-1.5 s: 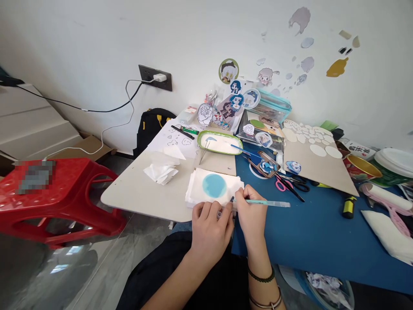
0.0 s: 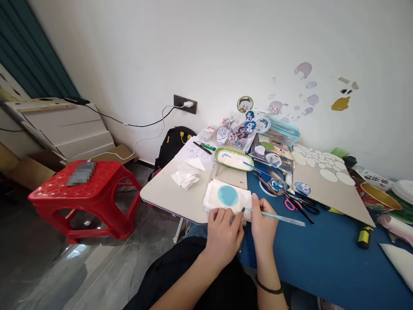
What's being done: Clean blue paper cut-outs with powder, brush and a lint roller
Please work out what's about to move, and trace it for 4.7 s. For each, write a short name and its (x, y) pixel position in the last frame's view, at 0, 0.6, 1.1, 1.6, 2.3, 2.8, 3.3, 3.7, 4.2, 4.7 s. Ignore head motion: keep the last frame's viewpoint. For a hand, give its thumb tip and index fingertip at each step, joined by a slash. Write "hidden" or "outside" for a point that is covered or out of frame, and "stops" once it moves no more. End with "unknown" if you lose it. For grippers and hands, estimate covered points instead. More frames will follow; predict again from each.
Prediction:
right hand: (255, 196)/(258, 214) (257, 196)/(252, 209) (255, 199)/(261, 216) (253, 201)/(259, 215) (254, 201)/(259, 214) (254, 202)/(259, 215) (254, 201)/(259, 214) (254, 200)/(260, 215) (257, 199)/(264, 216) (254, 200)/(259, 215)

